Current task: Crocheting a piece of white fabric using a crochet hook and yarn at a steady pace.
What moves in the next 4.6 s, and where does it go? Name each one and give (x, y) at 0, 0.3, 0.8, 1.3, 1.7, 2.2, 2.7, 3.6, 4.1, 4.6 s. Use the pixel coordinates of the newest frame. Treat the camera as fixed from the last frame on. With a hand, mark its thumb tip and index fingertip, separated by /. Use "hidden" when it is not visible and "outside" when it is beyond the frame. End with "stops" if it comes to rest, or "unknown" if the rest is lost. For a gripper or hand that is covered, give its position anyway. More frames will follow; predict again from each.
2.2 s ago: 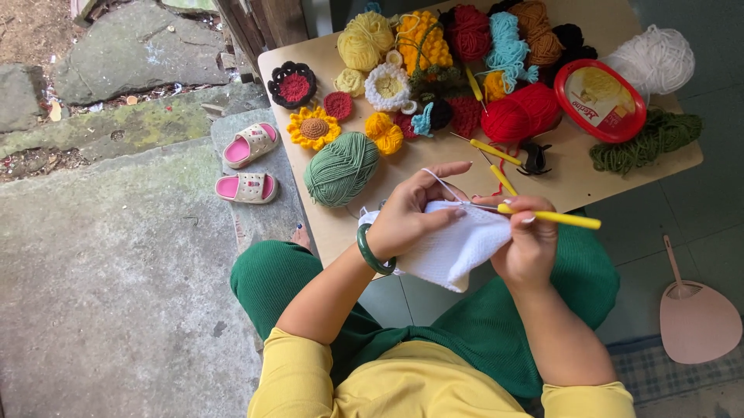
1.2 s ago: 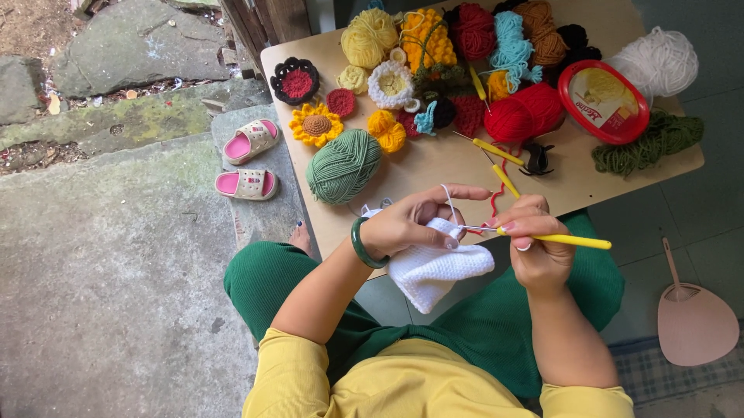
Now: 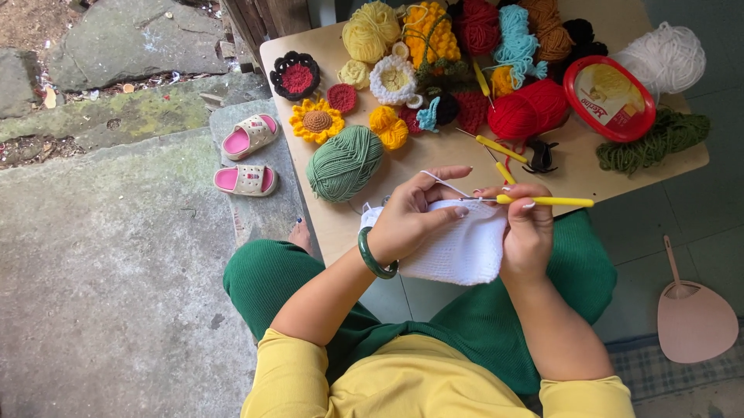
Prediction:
yellow-handled crochet hook: (537, 201) (538, 201) (541, 235) (537, 247) (553, 230) (560, 227) (557, 225) (497, 289) (536, 276) (547, 246)
white crocheted fabric piece: (458, 246) (453, 247) (450, 251) (452, 253) (454, 256) (459, 261) (459, 261) (459, 228) (459, 257) (472, 235)
left hand: (466, 215)/(467, 168) (456, 210)/(457, 163) (448, 217)/(448, 168) (458, 218)/(456, 164) (465, 221)/(467, 170) (464, 229)/(472, 178) (465, 224)/(471, 176) (464, 219)/(458, 176) (478, 233)/(485, 183) (457, 206)/(475, 151)
right hand: (530, 205)/(509, 199) (528, 204)/(505, 199) (504, 233)/(493, 220) (509, 242)/(498, 227) (539, 237)/(518, 221) (546, 237)/(524, 224) (547, 234)/(526, 223) (469, 263)/(472, 256) (501, 266)/(496, 250) (518, 238)/(506, 225)

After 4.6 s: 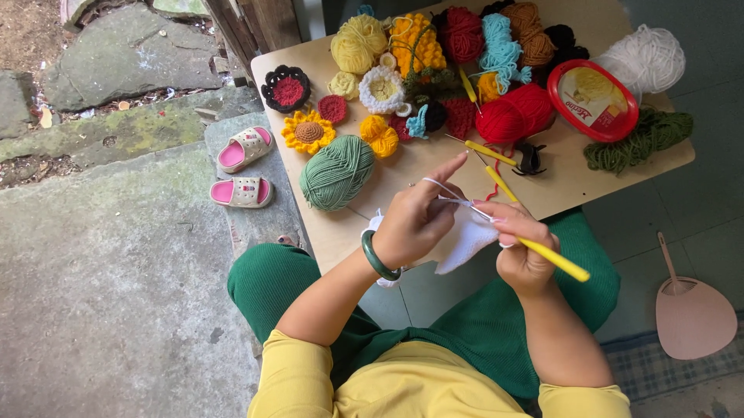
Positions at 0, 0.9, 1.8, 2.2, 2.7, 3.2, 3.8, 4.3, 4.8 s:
yellow-handled crochet hook: (535, 246) (556, 236) (545, 238) (547, 241) (525, 224) (536, 203) (540, 219) (550, 230) (490, 276)
white crocheted fabric piece: (463, 238) (455, 263) (440, 263) (438, 264) (458, 251) (457, 248) (455, 254) (456, 259) (453, 226)
left hand: (447, 210)/(461, 156) (470, 240)/(487, 177) (441, 236)/(486, 190) (442, 236)/(484, 195) (476, 224)/(472, 176) (462, 216)/(467, 179) (458, 221)/(465, 185) (457, 231)/(466, 194) (458, 220)/(454, 182)
right hand: (507, 239)/(495, 227) (537, 240)/(520, 228) (511, 242)/(493, 231) (511, 240)/(495, 234) (503, 227)/(485, 214) (526, 207)/(505, 202) (527, 226)/(508, 217) (524, 239)/(506, 225) (461, 259)/(467, 250)

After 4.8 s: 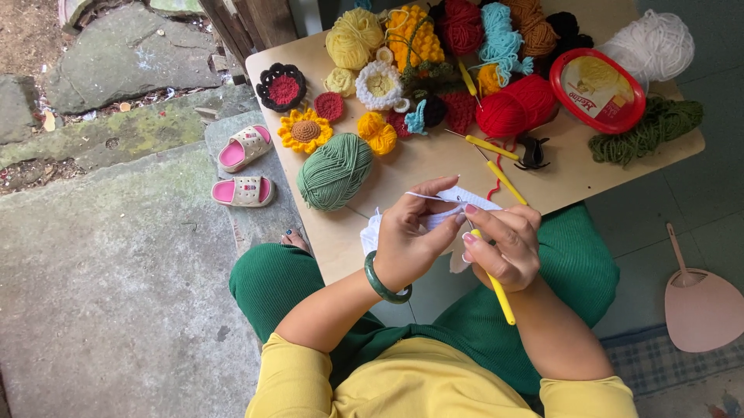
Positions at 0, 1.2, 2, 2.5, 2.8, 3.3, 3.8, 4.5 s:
yellow-handled crochet hook: (492, 274) (497, 274) (550, 216) (550, 239) (544, 248) (546, 220) (552, 251) (557, 231)
white crocheted fabric piece: (453, 223) (466, 225) (464, 237) (452, 263) (441, 264) (439, 266) (448, 269) (445, 266)
left hand: (458, 217)/(453, 178) (475, 230)/(464, 175) (452, 212)/(461, 158) (473, 239)/(478, 166) (457, 243)/(476, 172) (441, 244)/(488, 195) (466, 249)/(488, 183) (452, 247)/(492, 193)
right hand: (462, 257)/(467, 248) (471, 250)/(468, 249) (540, 219)/(517, 211) (525, 241)/(512, 227) (513, 255)/(501, 241) (525, 230)/(504, 223) (514, 263)/(505, 243) (526, 240)/(510, 229)

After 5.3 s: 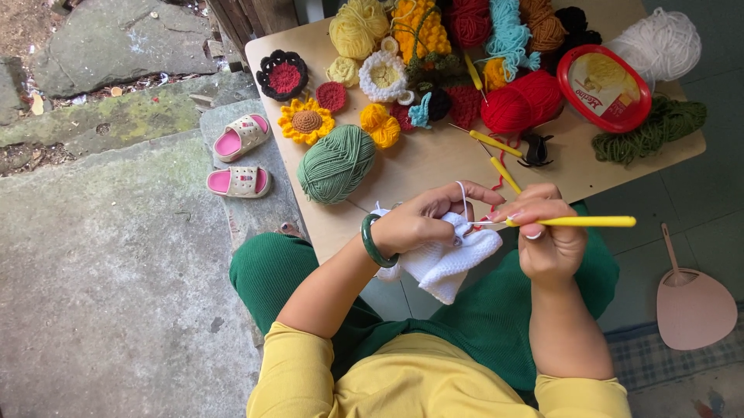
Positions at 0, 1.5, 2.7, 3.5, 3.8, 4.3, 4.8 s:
yellow-handled crochet hook: (563, 222) (428, 126) (449, 127) (473, 154) (469, 142) (460, 136) (485, 167)
white crocheted fabric piece: (446, 260) (420, 166) (437, 181) (445, 199) (441, 194) (438, 181) (447, 218)
left hand: (452, 239)/(497, 198) (368, 143)/(378, 137) (398, 152)/(399, 154) (418, 166)/(420, 166) (412, 155)/(416, 156) (406, 149)/(410, 150) (434, 196)/(432, 141)
right hand: (531, 232)/(510, 223) (454, 174)/(450, 132) (468, 127)/(449, 143) (439, 181)/(446, 164) (435, 171)/(443, 159) (456, 169)/(467, 109) (456, 179)/(452, 163)

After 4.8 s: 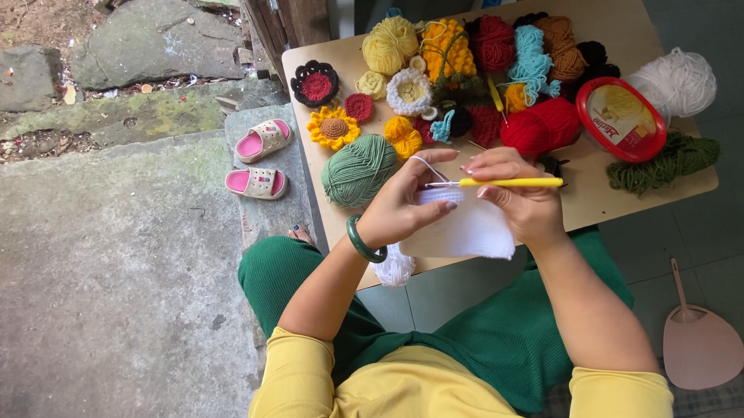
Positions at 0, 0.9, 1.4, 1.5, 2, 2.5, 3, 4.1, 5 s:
yellow-handled crochet hook: (502, 182) (531, 194) (540, 203) (539, 201) (532, 193) (562, 187) (547, 243) (557, 242) (569, 217)
white crocheted fabric piece: (463, 228) (472, 236) (472, 218) (471, 215) (460, 239) (461, 248) (470, 236) (459, 239) (468, 250)
left hand: (452, 206)/(453, 154) (463, 221)/(481, 163) (463, 206)/(471, 146) (464, 202)/(473, 149) (465, 204)/(462, 145) (465, 213)/(466, 149) (458, 202)/(459, 151) (466, 210)/(469, 145) (476, 229)/(487, 151)
right hand: (473, 191)/(471, 177) (500, 200)/(495, 196) (500, 201)/(501, 200) (497, 200)/(497, 198) (501, 192)/(497, 190) (532, 198)/(524, 192) (499, 229)/(502, 219) (518, 230)/(510, 223) (531, 222)/(524, 211)

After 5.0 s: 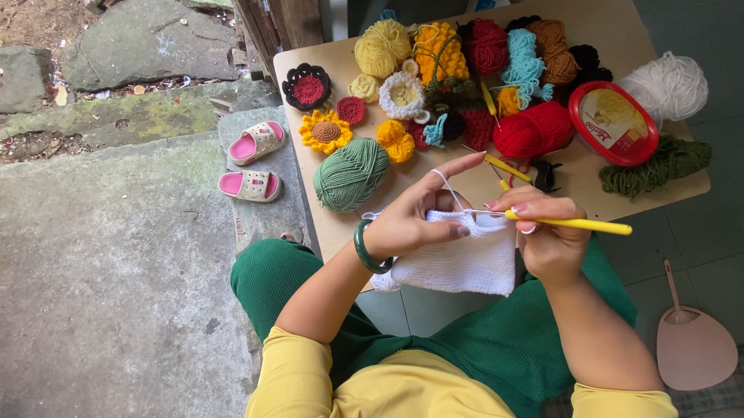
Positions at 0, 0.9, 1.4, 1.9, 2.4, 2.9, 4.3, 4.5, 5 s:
yellow-handled crochet hook: (560, 222) (541, 214) (553, 196) (558, 202) (558, 239) (499, 259) (537, 239) (553, 219) (558, 237)
white crocheted fabric piece: (460, 255) (459, 247) (460, 247) (459, 251) (463, 250) (451, 240) (454, 254) (459, 256) (452, 264)
left hand: (468, 234)/(478, 155) (466, 227)/(474, 166) (464, 215)/(468, 165) (463, 215)/(467, 168) (461, 216)/(462, 166) (465, 208)/(453, 159) (465, 225)/(470, 161) (470, 232)/(477, 165) (457, 235)/(482, 182)
right hand: (523, 227)/(516, 216) (507, 214)/(498, 210) (526, 203)/(518, 198) (534, 209)/(523, 203) (511, 235)/(508, 226) (476, 238)/(471, 234) (497, 230)/(491, 224) (517, 222)/(508, 215) (513, 238)/(505, 235)

